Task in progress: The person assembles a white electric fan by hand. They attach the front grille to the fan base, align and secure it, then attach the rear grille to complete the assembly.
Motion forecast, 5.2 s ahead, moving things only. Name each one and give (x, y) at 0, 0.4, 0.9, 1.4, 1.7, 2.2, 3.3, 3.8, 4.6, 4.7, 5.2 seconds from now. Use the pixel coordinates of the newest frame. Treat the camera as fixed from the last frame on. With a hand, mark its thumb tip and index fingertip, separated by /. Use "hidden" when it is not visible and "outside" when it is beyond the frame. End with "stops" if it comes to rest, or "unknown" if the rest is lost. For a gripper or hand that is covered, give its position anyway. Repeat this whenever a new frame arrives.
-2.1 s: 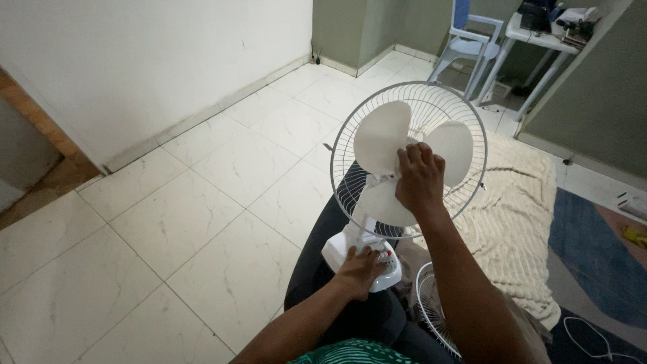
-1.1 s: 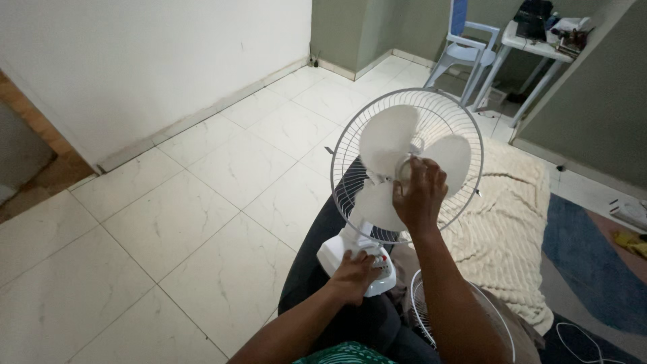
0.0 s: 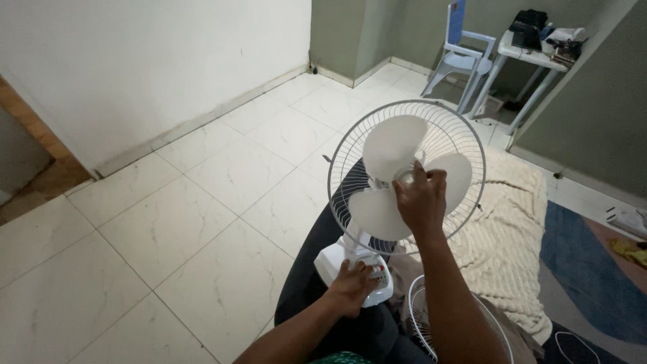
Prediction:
white electric table fan: (383, 210) (384, 211) (399, 216) (393, 213) (387, 211) (372, 204) stops
left hand: (358, 307)/(376, 287) (356, 308)/(375, 285) (360, 302)/(372, 288) (351, 305)/(368, 283) (350, 311)/(367, 278) (358, 309)/(370, 275) stops
right hand: (395, 184)/(416, 163) (407, 196)/(394, 179) (417, 184)/(436, 178) (414, 193)/(414, 178) (405, 192)/(414, 173) (378, 188)/(409, 168) (379, 180)/(410, 164) (380, 193)/(387, 161) (375, 178)/(399, 161) (377, 182)/(394, 161) (387, 186)/(375, 169)

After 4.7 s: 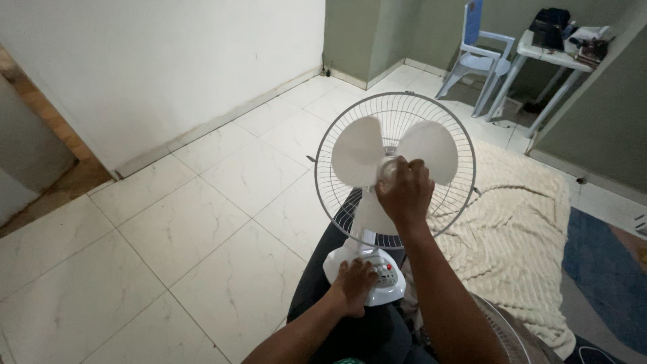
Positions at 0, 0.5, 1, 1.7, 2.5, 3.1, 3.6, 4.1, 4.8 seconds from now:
right hand: (381, 183)/(399, 161) (391, 186)/(379, 169) (379, 174)/(409, 162) (388, 192)/(376, 171) (395, 189)/(392, 159) (391, 187)/(383, 174) (384, 181)/(406, 161) (396, 190)/(385, 162) (485, 266)/(492, 254)

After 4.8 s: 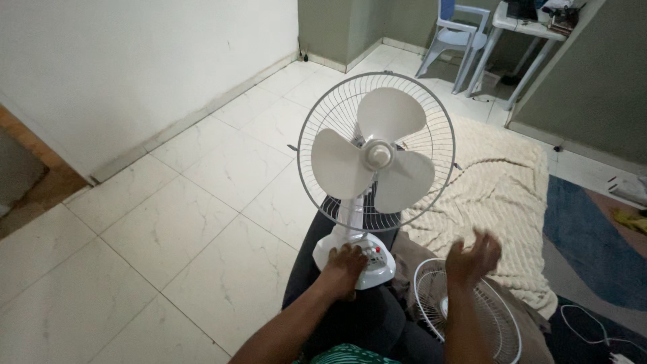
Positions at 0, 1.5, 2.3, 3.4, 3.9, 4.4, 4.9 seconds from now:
round white wire front grille: (463, 311) (467, 302) (461, 275) (488, 160) (407, 161) (395, 164) (390, 165)
right hand: (468, 238)/(474, 226) (451, 292)/(448, 292) (484, 261)/(480, 260) (594, 254)/(580, 250) (452, 222)/(450, 221) (442, 225)/(435, 220) (437, 222)/(431, 219)

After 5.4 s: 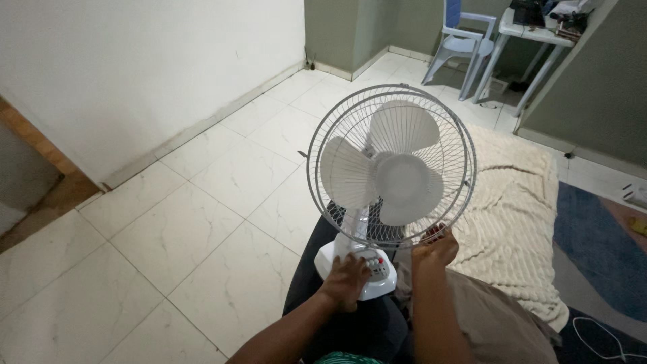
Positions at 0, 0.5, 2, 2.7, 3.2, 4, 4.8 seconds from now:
round white wire front grille: (401, 178) (390, 177) (385, 175) (385, 175) (387, 185) (372, 180) (375, 183)
left hand: (355, 303)/(367, 272) (354, 302)/(368, 272) (358, 304)/(371, 273) (354, 275)/(359, 263) (296, 173)/(313, 168) (284, 170)/(302, 173) (284, 175)/(304, 172)
right hand: (446, 231)/(442, 225) (443, 225)/(436, 219) (443, 218)/(434, 212) (448, 219)/(441, 211) (450, 226)/(439, 218) (450, 212)/(442, 211) (447, 215)/(443, 212)

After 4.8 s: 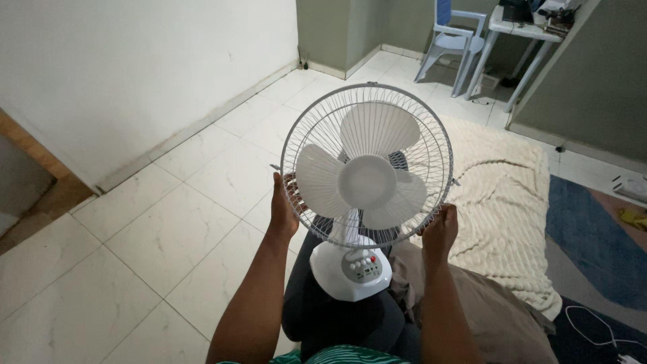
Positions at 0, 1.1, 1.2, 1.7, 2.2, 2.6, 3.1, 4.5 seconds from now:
left hand: (275, 176)/(296, 173) (306, 189)/(290, 169) (306, 189)/(290, 169) (304, 187)/(290, 170) stops
right hand: (439, 212)/(435, 210) (437, 208)/(432, 205) (438, 207)/(431, 205) (440, 201)/(429, 207) (464, 177)/(459, 171) (447, 176)/(451, 171) stops

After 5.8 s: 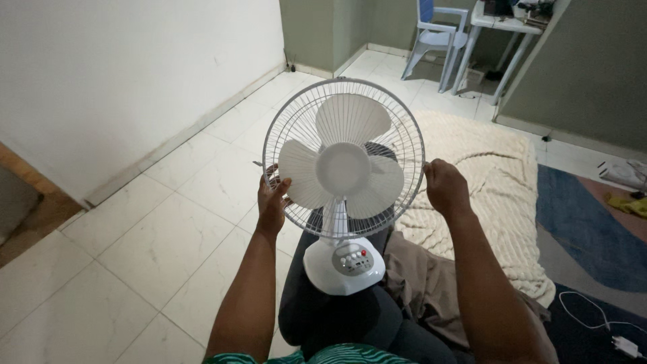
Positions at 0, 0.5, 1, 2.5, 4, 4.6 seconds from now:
right hand: (427, 166)/(433, 174) (429, 165)/(433, 176) (428, 168)/(434, 178) (434, 175)/(426, 183) (438, 174)/(436, 188) (435, 179)/(429, 183)

